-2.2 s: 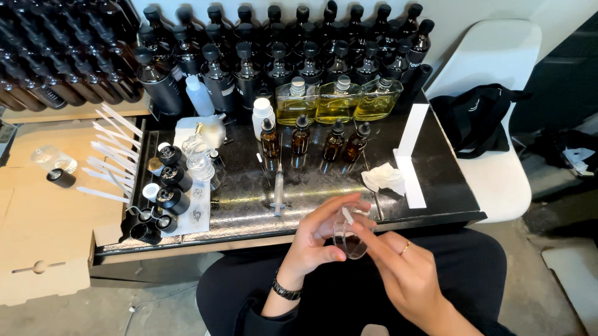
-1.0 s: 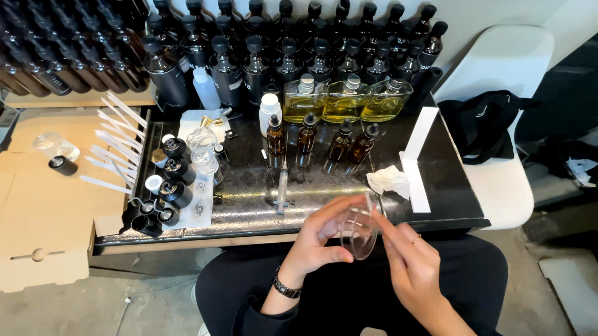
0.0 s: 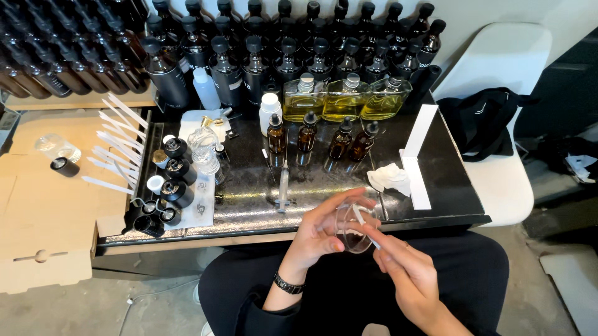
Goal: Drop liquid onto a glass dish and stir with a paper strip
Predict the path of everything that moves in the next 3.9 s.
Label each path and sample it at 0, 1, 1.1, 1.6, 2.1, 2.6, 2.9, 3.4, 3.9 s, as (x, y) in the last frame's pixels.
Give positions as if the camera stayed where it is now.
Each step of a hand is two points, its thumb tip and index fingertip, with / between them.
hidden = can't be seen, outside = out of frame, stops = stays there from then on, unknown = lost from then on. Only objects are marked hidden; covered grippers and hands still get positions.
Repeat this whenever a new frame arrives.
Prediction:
small clear glass dish: (355, 227) (356, 223) (354, 219) (364, 221) (364, 224) (358, 212) (361, 215) (357, 214) (352, 208)
white paper strip: (364, 224) (373, 200) (361, 223) (361, 223) (376, 200) (365, 222) (369, 223) (366, 191) (356, 219)
left hand: (345, 246)/(362, 191) (352, 244)/(361, 190) (351, 240)/(359, 186) (361, 245)/(370, 191) (362, 245)/(370, 193) (352, 234)/(360, 182) (360, 237)/(363, 185) (357, 235)/(357, 185) (353, 232)/(354, 181)
right hand: (386, 253)/(368, 228) (389, 236)/(379, 208) (379, 260)/(367, 232) (381, 258)/(367, 233) (391, 236)/(381, 209) (382, 254)/(370, 229) (388, 239)/(373, 217) (390, 217)/(374, 196) (379, 245)/(363, 225)

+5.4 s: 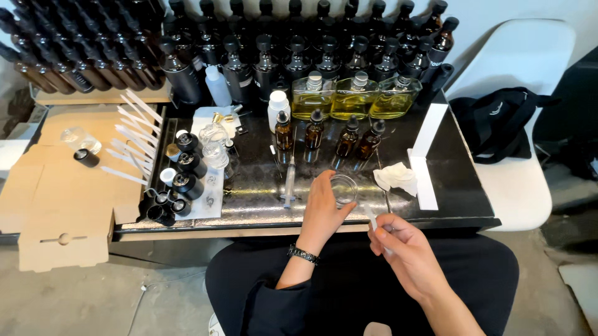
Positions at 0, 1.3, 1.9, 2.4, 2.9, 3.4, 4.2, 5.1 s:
white paper strip: (373, 220) (158, 89) (160, 100) (146, 108) (151, 104) (167, 109) (154, 98) (148, 97)
left hand: (355, 202)/(335, 174) (248, 208)/(242, 180) (145, 217)/(144, 205) (145, 217)/(142, 207) (143, 217)/(147, 205) (144, 215)/(149, 204) (145, 213)/(151, 203) (164, 205)/(166, 196)
right hand: (377, 231)/(376, 229) (153, 109)/(152, 109) (156, 112)/(154, 113) (156, 112)/(153, 112) (165, 118)/(156, 121) (164, 118)/(159, 121) (162, 121)/(162, 124) (167, 113)/(159, 113)

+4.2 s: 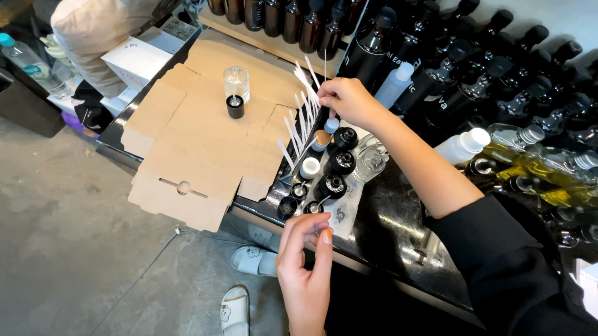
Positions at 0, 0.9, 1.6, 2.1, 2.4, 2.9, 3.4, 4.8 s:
small clear glass dish: hidden hidden (518, 294) (507, 290) (543, 333) outside outside (524, 325)
white paper strip: (325, 71) (327, 69) (360, 88) stops
crumpled white tissue: hidden (569, 293) (569, 293) (555, 303) outside outside outside outside
left hand: (322, 231)/(330, 220) (340, 228)/(344, 216) (524, 335)/(510, 271) (509, 317)/(504, 269) outside/(544, 314) outside/(572, 332) outside/(546, 327) outside/(525, 304)
right hand: (321, 100)/(320, 104) (337, 96)/(331, 94) outside (560, 314)/(554, 309) outside outside outside outside

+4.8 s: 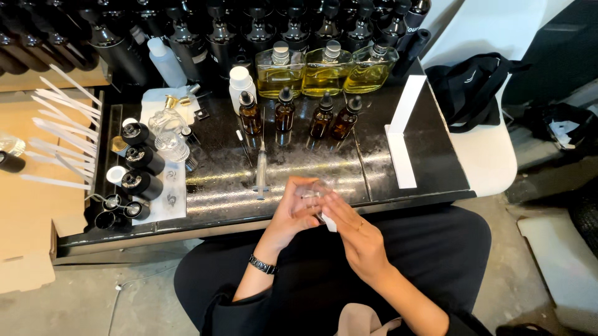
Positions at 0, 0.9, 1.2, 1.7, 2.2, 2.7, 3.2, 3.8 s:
small clear glass dish: (312, 200) (319, 209) (325, 205) (321, 184) (317, 174) stops
crumpled white tissue: (329, 222) (342, 218) (356, 192) (379, 163) (346, 167) stops
amber dropper bottle: (345, 121) (345, 121) (345, 121) (345, 121) (350, 120) (341, 184) (314, 176) (286, 173)
left hand: (319, 221)/(315, 183) (329, 231)/(322, 188) (333, 230)/(319, 183) (337, 200)/(311, 165) (337, 189)/(312, 156) (343, 199)/(336, 163) (307, 188)/(307, 164) (295, 182)/(279, 164)
right hand: (338, 224)/(324, 209) (337, 216)/(323, 200) (353, 191)/(339, 183) (382, 163)/(369, 141) (338, 131)/(349, 111) (356, 204)/(359, 159) (404, 155)/(396, 150) (380, 155)/(375, 152)

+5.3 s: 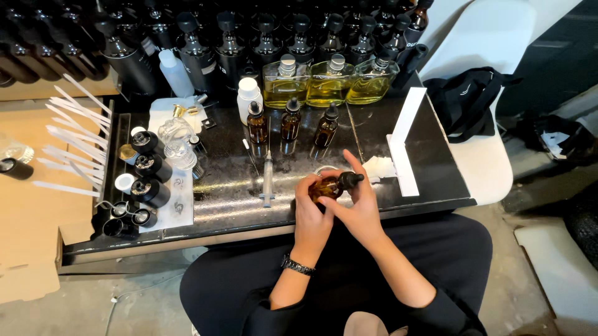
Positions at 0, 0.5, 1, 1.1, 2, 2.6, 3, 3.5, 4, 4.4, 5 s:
amber dropper bottle: (327, 189) (355, 128) stops
amber dropper bottle: (326, 130) (326, 130) (326, 130) (326, 130) (334, 185) (298, 175) (298, 174) (304, 175) (328, 180) (325, 146) (324, 126)
right hand: (318, 200)/(350, 150) (343, 136)/(370, 91) (341, 131)/(360, 91) (326, 135)/(347, 91) (390, 159)/(378, 156) (391, 162)/(382, 163) (387, 162)/(380, 162) (403, 161)/(393, 160) (365, 159)/(360, 155) (318, 155)/(343, 106) (315, 136)/(339, 86)

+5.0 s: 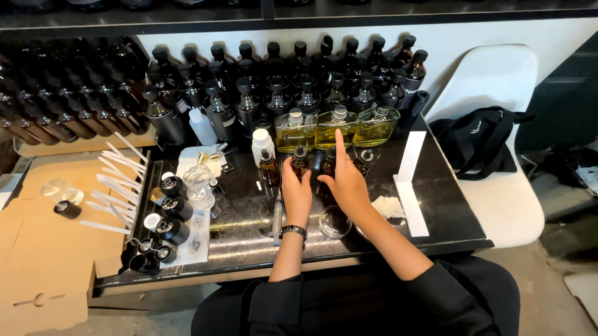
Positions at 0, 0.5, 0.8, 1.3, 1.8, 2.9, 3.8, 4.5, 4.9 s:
amber dropper bottle: (300, 163) (316, 208) (316, 214) (306, 211) (304, 212) (318, 215) (300, 176) stops
amber dropper bottle: (268, 171) (268, 171) (268, 171) (268, 171) (268, 171) (268, 171) (268, 171) (295, 185) (322, 200)
left hand: (307, 172)/(290, 158) (316, 217)/(306, 198) (314, 224)/(305, 207) (312, 221)/(296, 206) (312, 219)/(295, 206) (318, 226)/(308, 210) (271, 180)/(247, 163) (302, 190)/(287, 177) (314, 207)/(311, 191)
right hand: (319, 177)/(338, 132) (342, 195)/(340, 185) (390, 196)/(383, 189) (386, 210)/(382, 206) (383, 211)/(379, 206) (388, 200)/(382, 194) (294, 185)/(303, 143) (317, 195)/(321, 172) (402, 194)/(398, 185)

